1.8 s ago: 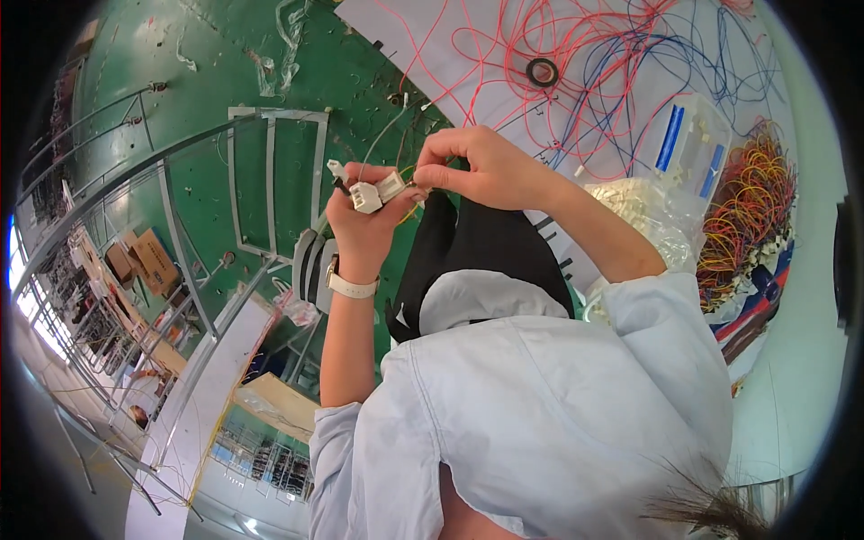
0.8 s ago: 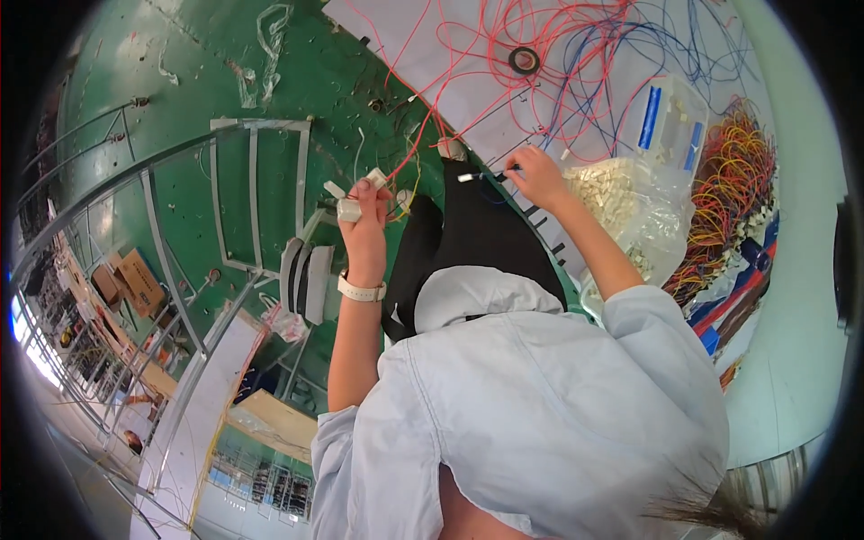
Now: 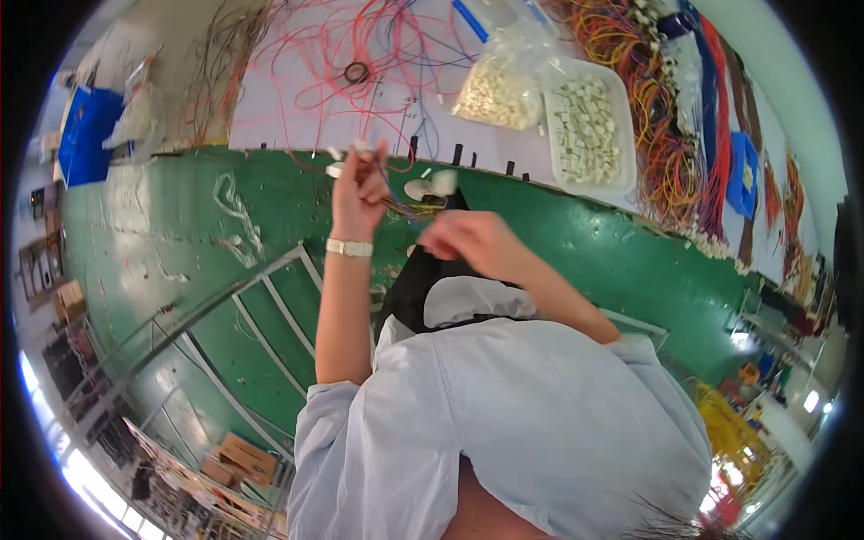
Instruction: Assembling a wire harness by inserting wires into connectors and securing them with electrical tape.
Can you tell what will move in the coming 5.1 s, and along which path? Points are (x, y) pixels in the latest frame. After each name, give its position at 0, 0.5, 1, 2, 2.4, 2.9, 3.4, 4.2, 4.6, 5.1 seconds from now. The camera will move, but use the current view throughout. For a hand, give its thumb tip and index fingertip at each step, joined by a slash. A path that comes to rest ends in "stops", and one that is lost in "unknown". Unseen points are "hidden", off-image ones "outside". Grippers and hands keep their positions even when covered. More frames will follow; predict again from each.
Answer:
wire harness with white connectors: (350, 158) (312, 160) (310, 165) (298, 155) (273, 185) (304, 171) (241, 207) (289, 196) (260, 203) (237, 213)
blue wire with white terminals: (402, 211) (392, 193) (383, 178) (450, 185) (407, 187) (355, 186) (448, 175) hidden hidden hidden
left hand: (350, 150)/(367, 157) (315, 130)/(332, 137) (316, 153)/(337, 157) (304, 144)/(323, 144) (274, 175)/(293, 172) (307, 162)/(322, 164) (240, 198)/(253, 192) (290, 184)/(312, 188) (266, 195)/(288, 199) (237, 210)/(269, 189)
right hand: (454, 226)/(453, 243) (615, 334)/(616, 336) (416, 180)/(414, 178) (526, 205)/(541, 209) (529, 227)/(534, 229) (388, 189)/(398, 203) (592, 140)/(594, 138) (311, 148)/(315, 165) (284, 159)/(289, 158) (257, 171)/(270, 167)

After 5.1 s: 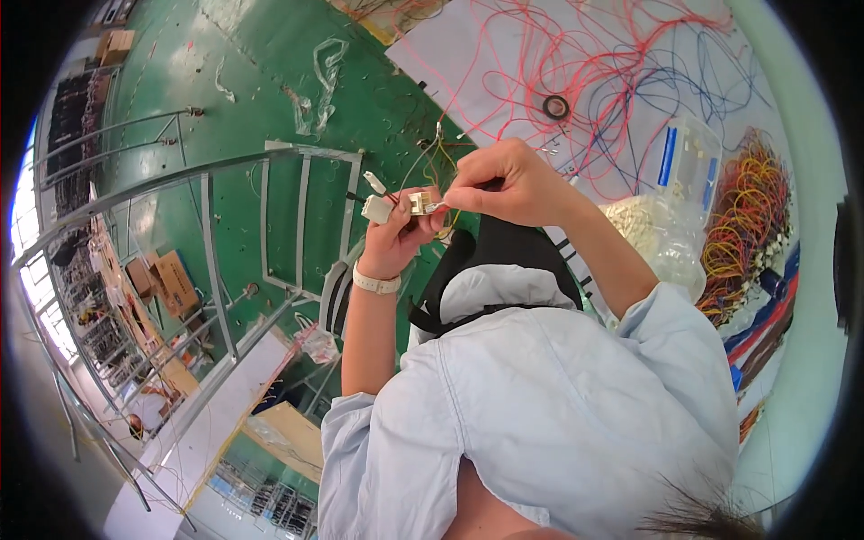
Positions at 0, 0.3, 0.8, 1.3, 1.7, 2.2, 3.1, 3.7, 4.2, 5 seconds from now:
wire harness with white connectors: (398, 205) (394, 197) (390, 202) (395, 220) (379, 218) (401, 251) (378, 253) (408, 231) (445, 236) (289, 229)
blue wire with white terminals: hidden hidden hidden hidden hidden hidden (440, 251) hidden hidden (549, 254)
left hand: (398, 199)/(437, 196) (402, 186)/(423, 177) (398, 189)/(418, 180) (402, 203)/(423, 206) (385, 199)/(415, 218) (403, 248)/(435, 216) (377, 239)/(410, 240) (404, 219)/(428, 227) (446, 231)/(447, 222) (293, 219)/(308, 214)
right hand: (457, 200)/(469, 203) (451, 175)/(463, 174) (458, 185)/(455, 176) (446, 211)/(443, 206) (429, 218)/(424, 195) (419, 262)/(416, 245) (457, 258)/(455, 259) (475, 254)/(477, 244) (471, 269)/(481, 264) (766, 286)/(758, 291)

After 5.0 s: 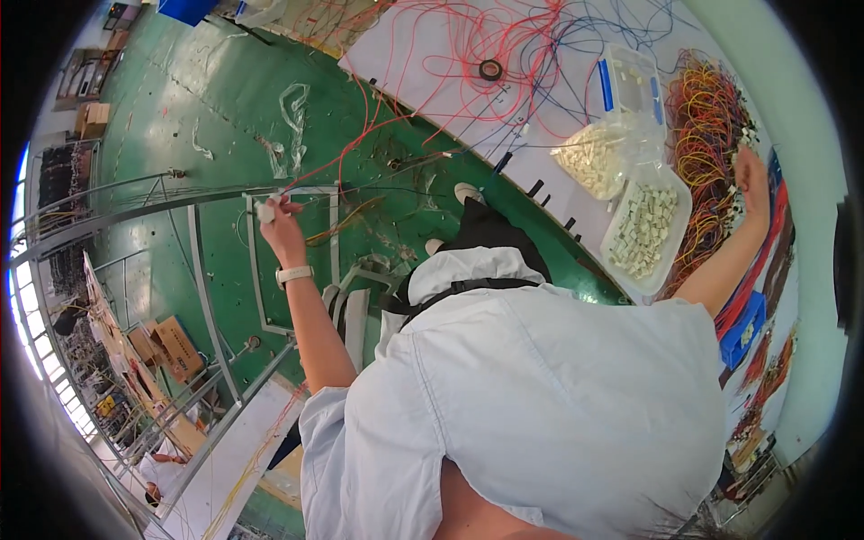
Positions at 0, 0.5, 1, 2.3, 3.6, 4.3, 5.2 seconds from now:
wire harness with white connectors: (269, 208) (363, 171) (335, 186) (344, 211) (362, 200) (371, 194) (360, 188)
blue wire with white terminals: (506, 153) (394, 164) (472, 133) (399, 200) (397, 181) (404, 174) (393, 169)
left hand: (271, 195)/(286, 193) (366, 159)/(384, 169) (340, 171)/(360, 178) (342, 201)/(369, 189) (362, 186)/(397, 186) (377, 177)/(402, 186) (364, 170)/(396, 178)
right hand: (739, 145)/(735, 155) (411, 184)/(427, 186) (596, 73)/(608, 93) (387, 181)/(388, 174) (410, 174)/(412, 170) (417, 171)/(420, 166) (405, 167)/(402, 161)

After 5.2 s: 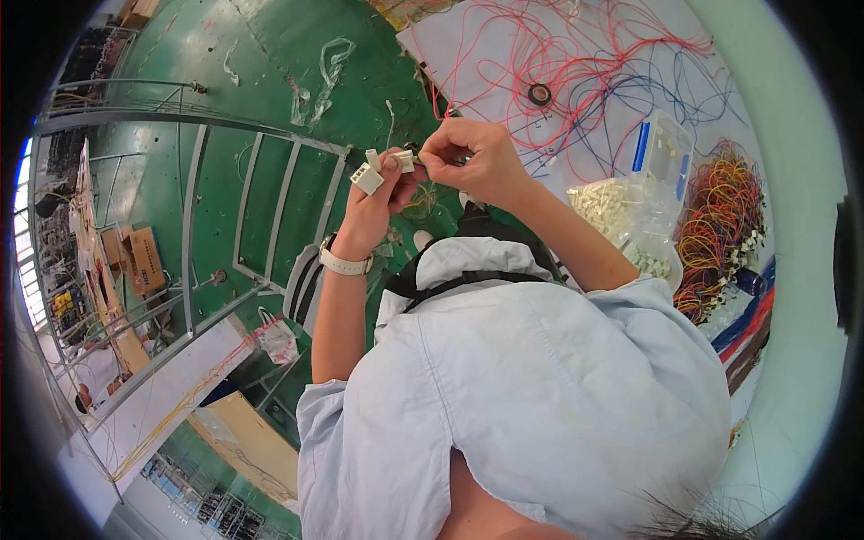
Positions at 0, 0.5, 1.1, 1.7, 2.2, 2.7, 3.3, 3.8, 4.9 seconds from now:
wire harness with white connectors: (381, 170) (389, 150) (381, 133) (384, 152) (411, 149) (300, 134) (426, 148) (429, 162) (400, 171)
blue wire with white terminals: (420, 162) (425, 142) (435, 108) (456, 137) (467, 146) (376, 123) hidden hidden (451, 175)
left hand: (392, 154)/(419, 172) (398, 134)/(422, 153) (388, 120)/(437, 116) (396, 139)/(425, 131) (429, 138)/(457, 143) (305, 122)/(325, 121) (437, 140)/(450, 158) (440, 151)/(453, 173) (410, 157)/(436, 169)
right hand: (432, 164)/(431, 158) (434, 145)/(434, 142) (416, 176)/(418, 166) (414, 181)/(413, 174) (429, 186)/(428, 181) (641, 194)/(627, 199) (539, 182)/(532, 185) (669, 123)/(661, 115) (457, 155)/(467, 154)

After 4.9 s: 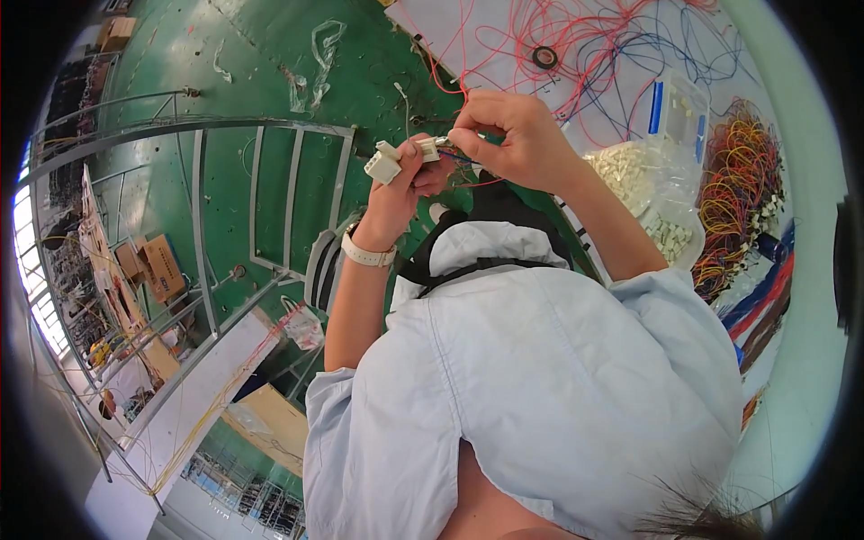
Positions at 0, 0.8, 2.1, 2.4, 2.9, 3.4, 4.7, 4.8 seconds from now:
wire harness with white connectors: (401, 158) (407, 170) (391, 171) (368, 166) (362, 155) (382, 154) (401, 147) (402, 146)
black electrical tape roll: hidden hidden (530, 63) (476, 73) (415, 197) (407, 212) (427, 200) (427, 199)
left hand: (410, 142)/(440, 150) (416, 151)/(445, 158) (399, 156)/(417, 177) (376, 151)/(402, 152) (361, 136)/(395, 143) (392, 146)/(419, 150) (403, 132)/(417, 149) (405, 132)/(417, 149)
right hand: (461, 136)/(472, 133) (464, 150)/(465, 146) (529, 75)/(537, 61) (495, 93)/(483, 79) (427, 200)/(415, 166) (422, 206)/(401, 192) (448, 198)/(449, 187) (448, 197)/(450, 187)

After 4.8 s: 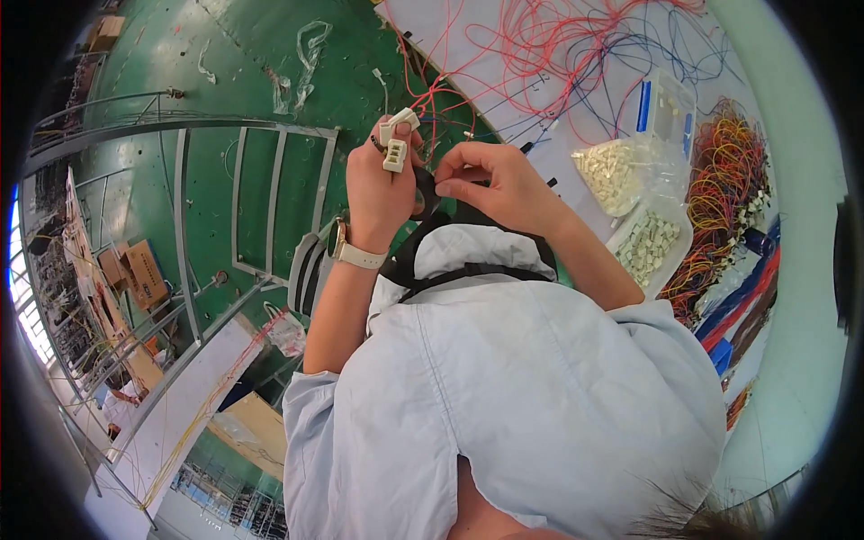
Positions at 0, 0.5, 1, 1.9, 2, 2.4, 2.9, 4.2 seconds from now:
wire harness with white connectors: (397, 139) (390, 147) (385, 146) (425, 159) (422, 158) (427, 157) (441, 163) (435, 174)
black electrical tape roll: (423, 194) (426, 199) (428, 191) (465, 180) (466, 179) (473, 180) (479, 181) (474, 190)
left hand: (402, 124)/(412, 142) (392, 130)/(413, 152) (396, 129)/(420, 144) (431, 141)/(444, 152) (432, 140)/(443, 148) (435, 141)/(445, 157) (447, 146)/(452, 147) (451, 168)/(439, 152)
right hand: (446, 191)/(447, 181) (447, 198)/(438, 167) (454, 210)/(455, 218) (451, 121)/(453, 114) (453, 120)/(453, 114) (464, 120)/(462, 116) (470, 126)/(468, 119) (468, 154)/(460, 136)

